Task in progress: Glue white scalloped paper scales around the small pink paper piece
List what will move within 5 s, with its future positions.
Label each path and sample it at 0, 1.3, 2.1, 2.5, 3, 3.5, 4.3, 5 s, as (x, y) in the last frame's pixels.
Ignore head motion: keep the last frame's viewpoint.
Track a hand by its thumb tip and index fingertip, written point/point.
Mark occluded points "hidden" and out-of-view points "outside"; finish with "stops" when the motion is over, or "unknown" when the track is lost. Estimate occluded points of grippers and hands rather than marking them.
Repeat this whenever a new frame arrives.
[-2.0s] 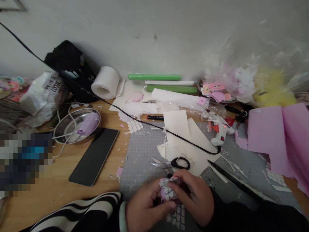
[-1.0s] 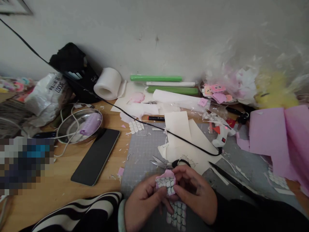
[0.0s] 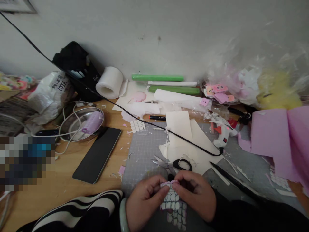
small pink paper piece with white scalloped scales: (170, 195) (169, 184) (170, 184) (168, 183) (155, 169) stops
white hot glue gun with red trigger: (222, 127) (236, 125) (189, 156) (187, 157) (197, 159) (192, 167) stops
left hand: (174, 187)/(169, 195) (173, 182)/(171, 185) (173, 184)/(169, 182) (171, 176)/(168, 184) (158, 161)/(154, 170) (159, 162)/(154, 172) stops
right hand: (172, 185)/(173, 189) (224, 135)/(225, 140) (175, 173)/(178, 174) (173, 174)/(176, 177) (187, 168)/(200, 185) (187, 173)/(187, 168) (188, 173)/(187, 169) (190, 171)/(189, 171)

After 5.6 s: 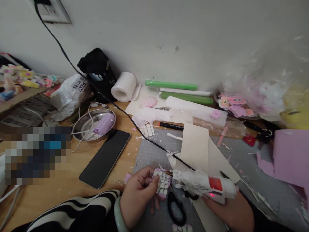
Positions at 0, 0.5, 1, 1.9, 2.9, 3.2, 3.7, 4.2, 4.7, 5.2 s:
small pink paper piece with white scalloped scales: (162, 182) (160, 181) (160, 179) (177, 200) (174, 202) (172, 205) (171, 207) (170, 208) (170, 207) (169, 210)
white hot glue gun with red trigger: (204, 183) (203, 181) (205, 179) (217, 148) stops
left hand: (166, 175)/(159, 184) (164, 173)/(156, 182) (163, 173)/(157, 181) (178, 194)/(174, 202) (183, 199)/(182, 202) (183, 203)/(180, 213) (180, 206)/(175, 214) (178, 206)/(174, 215) (177, 205)/(174, 214) (178, 207)/(174, 217)
right hand: (203, 190)/(198, 189) (203, 190)/(198, 185) (202, 186)/(198, 183) (203, 199)/(202, 196) (179, 212)/(181, 214) (185, 198)/(181, 202) (182, 206)/(179, 210) (180, 213)/(179, 213) (180, 206)/(180, 211) (181, 207)/(179, 213)

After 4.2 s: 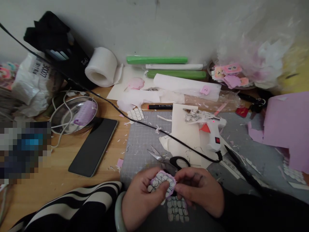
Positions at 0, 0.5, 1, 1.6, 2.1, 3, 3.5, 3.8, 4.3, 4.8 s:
small pink paper piece with white scalloped scales: (163, 184) (163, 183) (162, 186) (163, 186) (163, 191) (163, 189) (163, 190) stops
left hand: (170, 182)/(166, 190) (169, 181)/(166, 189) (170, 182)/(167, 192) (172, 184)/(170, 192) (173, 187)/(173, 199) (172, 184)/(170, 194) (173, 186)/(172, 199) (172, 187)/(169, 199) (173, 184)/(173, 196) (172, 188)/(171, 201)
right hand: (172, 188)/(172, 187) (172, 181)/(173, 185) (172, 183)/(171, 187) (171, 186)/(172, 188) (170, 184)/(171, 189) (173, 180)/(174, 188) (171, 185)/(171, 190) (170, 189)/(170, 191) (172, 179)/(172, 185) (171, 187)/(171, 190)

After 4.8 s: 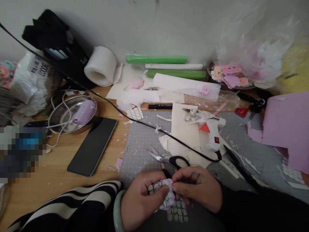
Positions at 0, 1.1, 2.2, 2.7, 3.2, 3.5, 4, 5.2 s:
small pink paper piece with white scalloped scales: (162, 192) (163, 193) (164, 189) (164, 188) (165, 185) (163, 186) (164, 186) (162, 189)
left hand: (172, 187)/(170, 200) (174, 185)/(170, 198) (172, 179)/(169, 191) (171, 181)/(166, 184) (168, 172)/(166, 178) (168, 173)/(167, 178) (169, 180)/(169, 183) (169, 183)/(167, 186)
right hand: (170, 187)/(170, 190) (171, 184)/(172, 189) (170, 179)/(171, 184) (170, 181)/(172, 184) (174, 173)/(170, 179) (172, 177)/(170, 180) (170, 182)/(173, 186) (173, 172)/(173, 181)

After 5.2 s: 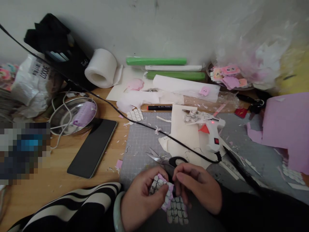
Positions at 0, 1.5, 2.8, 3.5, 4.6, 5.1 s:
small pink paper piece with white scalloped scales: (162, 190) (162, 188) (160, 178) stops
white hot glue gun with red trigger: (209, 123) (209, 123) (230, 129) (212, 156) (208, 159) (208, 159)
left hand: (169, 185)/(167, 188) (171, 181)/(167, 191) (165, 170)/(163, 174) (162, 169)/(159, 169) (164, 168)/(158, 171) (165, 169)/(159, 173)
right hand: (173, 173)/(173, 182) (175, 179)/(177, 189) (220, 144)/(226, 143) (203, 158)/(211, 151) (205, 156)/(211, 154) (204, 156)/(212, 156)

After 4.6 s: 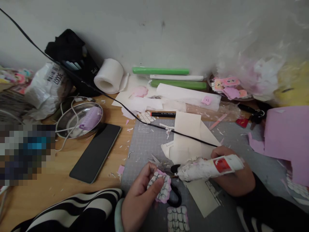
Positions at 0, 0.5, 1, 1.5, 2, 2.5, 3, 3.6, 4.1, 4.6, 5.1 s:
small pink paper piece with white scalloped scales: (160, 186) (161, 186) (162, 185) (165, 185) (167, 186) (167, 186) (168, 184) (169, 187) stops
left hand: (167, 175)/(161, 178) (168, 176)/(162, 180) (169, 179)/(164, 180) (171, 180)/(165, 179) (174, 181)/(167, 179) (175, 183)/(166, 181) (171, 180)/(169, 182) (172, 180)/(168, 184) (174, 182)/(168, 187) stops

